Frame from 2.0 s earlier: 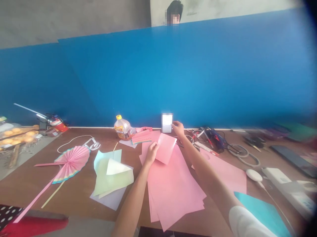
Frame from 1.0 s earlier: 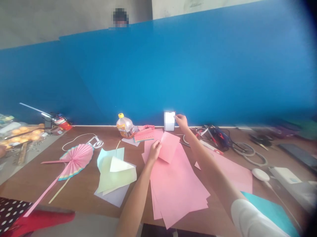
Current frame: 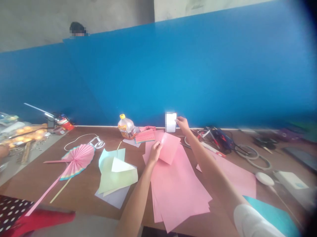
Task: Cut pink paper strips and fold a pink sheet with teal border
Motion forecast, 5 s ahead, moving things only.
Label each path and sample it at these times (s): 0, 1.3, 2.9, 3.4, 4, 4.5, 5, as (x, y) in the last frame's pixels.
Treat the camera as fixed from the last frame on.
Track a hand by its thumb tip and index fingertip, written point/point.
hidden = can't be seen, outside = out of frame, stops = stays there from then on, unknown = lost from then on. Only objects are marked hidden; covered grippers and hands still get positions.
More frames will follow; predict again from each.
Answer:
small folded pink paper: (169, 148) (169, 148) (178, 156) (178, 156) (180, 157) (178, 154) (175, 153)
left hand: (162, 144)/(160, 148) (162, 144)/(159, 148) (172, 151)/(171, 153) (171, 152)/(170, 155) (175, 155)/(173, 153) (171, 152)/(169, 155) (168, 150)/(166, 154)
right hand: (176, 120)/(175, 119) (175, 122)/(175, 121) (181, 153)/(179, 149) (189, 148)/(188, 155) (194, 148)/(191, 153) (189, 148)/(187, 154) (184, 152)/(183, 158)

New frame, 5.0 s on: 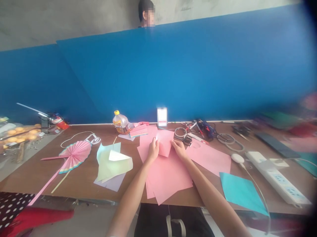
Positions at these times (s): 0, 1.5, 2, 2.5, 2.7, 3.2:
left hand: (159, 141)/(157, 144) (160, 140)/(162, 139) (157, 138)/(158, 137) stops
right hand: (172, 140)/(172, 147) (174, 139)/(172, 146) (179, 137)/(176, 143) (172, 141)/(176, 147) stops

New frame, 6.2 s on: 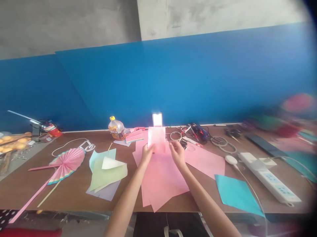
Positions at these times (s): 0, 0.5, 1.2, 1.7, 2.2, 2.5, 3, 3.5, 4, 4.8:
small folded pink paper: (157, 140) (156, 143) (164, 148) (162, 151) (162, 151) (161, 153) (162, 147) (159, 146) (159, 147) (162, 152)
left hand: (156, 145)/(155, 144) (154, 147)/(154, 145) (161, 151)/(161, 147) (157, 148)/(160, 148) unknown

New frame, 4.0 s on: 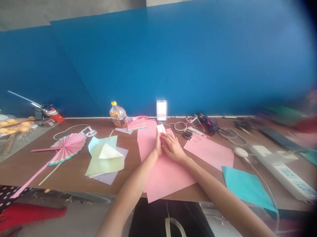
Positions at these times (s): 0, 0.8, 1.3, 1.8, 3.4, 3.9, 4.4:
small folded pink paper: (161, 134) (165, 140) (172, 144) (173, 143) (175, 139) (174, 135) (173, 133)
left hand: (158, 130)/(168, 131) (164, 131)/(172, 133) (176, 140)/(180, 145) (179, 145)/(181, 145) (180, 145)/(181, 145) (178, 141)/(179, 142) (178, 141)/(178, 141)
right hand: (164, 145)/(160, 136) (175, 137)/(173, 134) (175, 136)/(176, 140) (177, 134)/(180, 139) (181, 131)/(183, 139) (178, 132)/(179, 140) (177, 133)/(177, 141)

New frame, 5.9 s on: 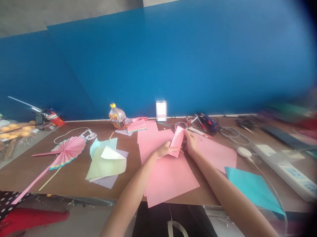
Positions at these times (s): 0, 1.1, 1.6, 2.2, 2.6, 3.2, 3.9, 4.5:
small folded pink paper: (177, 141) (167, 140) (170, 137) (175, 135) (175, 136) (176, 136) (175, 137) (177, 140)
left hand: (180, 147)/(182, 148) (169, 134)/(172, 141) (178, 143)/(174, 145) (174, 138)/(175, 143) (173, 137)/(173, 144) (174, 139)/(174, 146) (175, 140)/(174, 147) (178, 143)/(177, 148)

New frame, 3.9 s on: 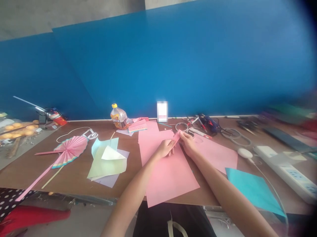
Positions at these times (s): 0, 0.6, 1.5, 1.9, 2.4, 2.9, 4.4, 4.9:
left hand: (176, 140)/(175, 147) (179, 143)/(178, 149) (178, 145)/(179, 149) (177, 144)/(179, 148) (177, 143)/(180, 139) (177, 146)/(182, 144) (175, 141)/(180, 145) (173, 137)/(178, 140)
right hand: (181, 132)/(178, 137) (180, 132)/(174, 134) (177, 135)/(168, 139) (177, 135)/(170, 136) (180, 133)/(174, 134) (184, 131)/(177, 133) (175, 137)/(168, 140) (175, 136)/(173, 143)

